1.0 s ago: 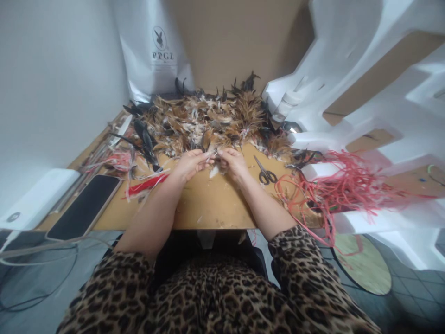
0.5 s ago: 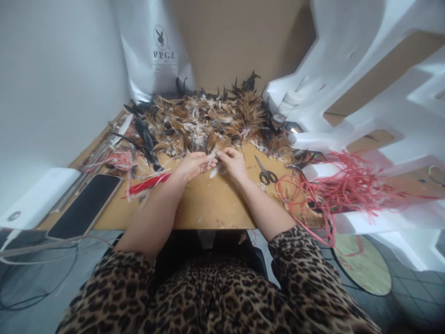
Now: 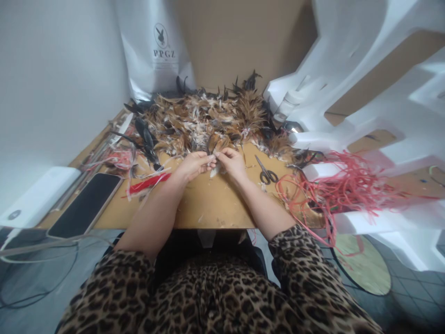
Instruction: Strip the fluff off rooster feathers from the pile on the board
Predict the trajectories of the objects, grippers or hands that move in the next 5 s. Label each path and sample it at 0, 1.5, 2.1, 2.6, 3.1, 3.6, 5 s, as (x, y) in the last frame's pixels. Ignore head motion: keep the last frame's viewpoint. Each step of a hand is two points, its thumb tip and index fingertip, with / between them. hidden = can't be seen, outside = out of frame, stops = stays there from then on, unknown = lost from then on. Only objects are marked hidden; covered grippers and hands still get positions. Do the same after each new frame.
bunch of brown rooster feathers: (217, 147) (211, 144) (212, 145) (215, 147) (218, 149) (214, 148) (204, 140)
left hand: (215, 157)/(214, 159) (208, 151)/(208, 153) (211, 153)/(209, 154) (214, 156)/(214, 158) (218, 159)/(214, 163) (212, 155)/(211, 158) (204, 150)/(204, 149)
right hand: (216, 152)/(219, 157) (225, 150)/(224, 149) (218, 151)/(222, 156) (216, 152)/(219, 156) (216, 152)/(219, 157) (235, 143)/(235, 147) (228, 152)/(222, 150)

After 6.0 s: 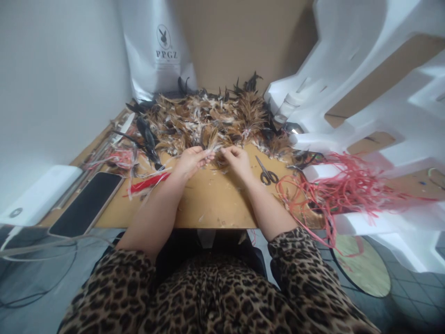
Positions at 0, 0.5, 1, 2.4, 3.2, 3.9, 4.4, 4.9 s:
bunch of brown rooster feathers: (210, 143) (213, 145) (214, 146) (218, 145) (221, 148) (202, 135) (206, 138) (218, 149)
left hand: (211, 151)/(207, 155) (215, 155)/(212, 157) (214, 155)/(212, 156) (219, 157)/(215, 161) (219, 158)/(217, 162) (205, 144)/(202, 149) (208, 148)/(206, 151) (215, 158)/(215, 159)
right hand: (222, 149)/(222, 155) (218, 152)/(219, 157) (221, 150)/(225, 155) (216, 152)/(219, 157) (224, 147)/(227, 155) (229, 162)/(229, 164) (233, 166)/(228, 167) (228, 156)/(223, 156)

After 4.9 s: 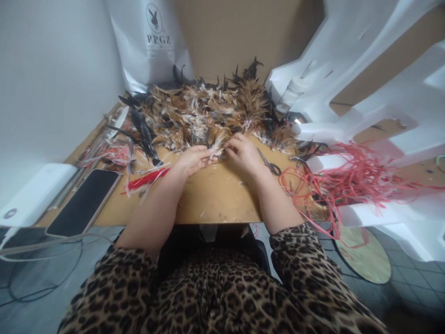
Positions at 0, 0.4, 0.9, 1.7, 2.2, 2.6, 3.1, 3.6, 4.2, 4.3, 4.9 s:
bunch of brown rooster feathers: (218, 142) (213, 136) (216, 136) (204, 128) (203, 127) (202, 127) (200, 128) (201, 129) (203, 129) (206, 132) (215, 142)
left hand: (215, 151)/(215, 152) (213, 146)/(211, 149) (215, 145)/(208, 150) (207, 139)/(204, 142) (207, 138)/(203, 142) (206, 138)/(202, 143) (203, 138)/(200, 141) (204, 138)/(201, 141) (205, 141)/(205, 141) (205, 143)/(206, 143) (211, 151)/(211, 151)
right hand: (229, 149)/(224, 149) (229, 140)/(229, 139) (221, 145)/(224, 147) (224, 152)/(223, 154) (221, 156)/(222, 159) (221, 148)/(220, 148) (236, 142)/(230, 138) (224, 150)/(222, 150) (226, 147)/(220, 146) (227, 146)/(221, 144) (228, 144)/(223, 139)

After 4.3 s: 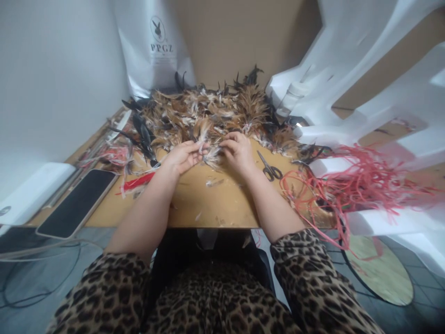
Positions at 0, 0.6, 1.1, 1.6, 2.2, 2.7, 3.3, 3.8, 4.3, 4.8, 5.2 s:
bunch of brown rooster feathers: (204, 133) (213, 143) (210, 136) (211, 139) (216, 140) (202, 134) (204, 136) (212, 143) (206, 136) (212, 137) (215, 137)
left hand: (203, 144)/(203, 144) (209, 152)/(208, 153) (210, 149)/(205, 152) (210, 149)/(210, 151) (215, 152)/(210, 156) (205, 143)/(203, 147) (206, 148)/(202, 150) (212, 154)/(210, 155) (208, 146)/(205, 149) (215, 149)/(212, 153) (217, 152)/(214, 156)
right hand: (225, 147)/(219, 146) (226, 145)/(221, 140) (217, 143)/(217, 151) (217, 144)/(222, 150) (215, 144)/(218, 151) (219, 162)/(219, 162) (227, 146)/(222, 146) (222, 147)/(219, 148) (218, 144)/(219, 147) (215, 146)/(217, 148) (215, 147)/(216, 149)

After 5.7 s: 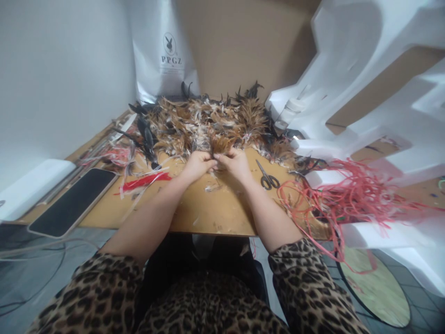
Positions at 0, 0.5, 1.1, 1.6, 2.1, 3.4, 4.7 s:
bunch of brown rooster feathers: (220, 147) (218, 146) (211, 146) (200, 138) (203, 139) (213, 148) (214, 144)
left hand: (217, 163)/(218, 165) (218, 161)/(214, 164) (216, 156)/(209, 158) (204, 145)/(201, 148) (205, 147)/(201, 151) (212, 158)/(208, 158) (217, 158)/(215, 161)
right hand: (215, 155)/(217, 158) (216, 154)/(216, 156) (213, 159)/(216, 144) (216, 173)/(218, 175) (219, 175)/(218, 174) (224, 156)/(221, 158) (218, 151)/(219, 156)

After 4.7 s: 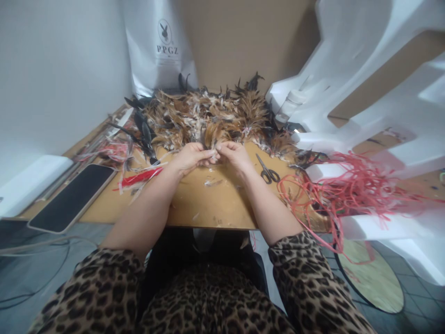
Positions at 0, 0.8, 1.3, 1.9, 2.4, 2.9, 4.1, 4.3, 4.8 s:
bunch of brown rooster feathers: (213, 138) (213, 141) (201, 132) (209, 142) (212, 143) (212, 140) (212, 139) (205, 133) (206, 136)
left hand: (216, 153)/(215, 155) (215, 154)/(212, 156) (205, 142)/(202, 145) (210, 150)/(207, 152) (211, 153)/(204, 154) (213, 151)/(210, 153) (213, 151)/(210, 152) (208, 145)/(205, 146) (210, 148)/(208, 149)
right hand: (217, 145)/(218, 150) (214, 147)/(217, 150) (213, 160)/(211, 157) (221, 149)/(218, 150) (222, 148)/(219, 147) (216, 146)/(219, 151) (217, 146)/(217, 149) (215, 153)/(211, 151) (218, 154)/(218, 156)

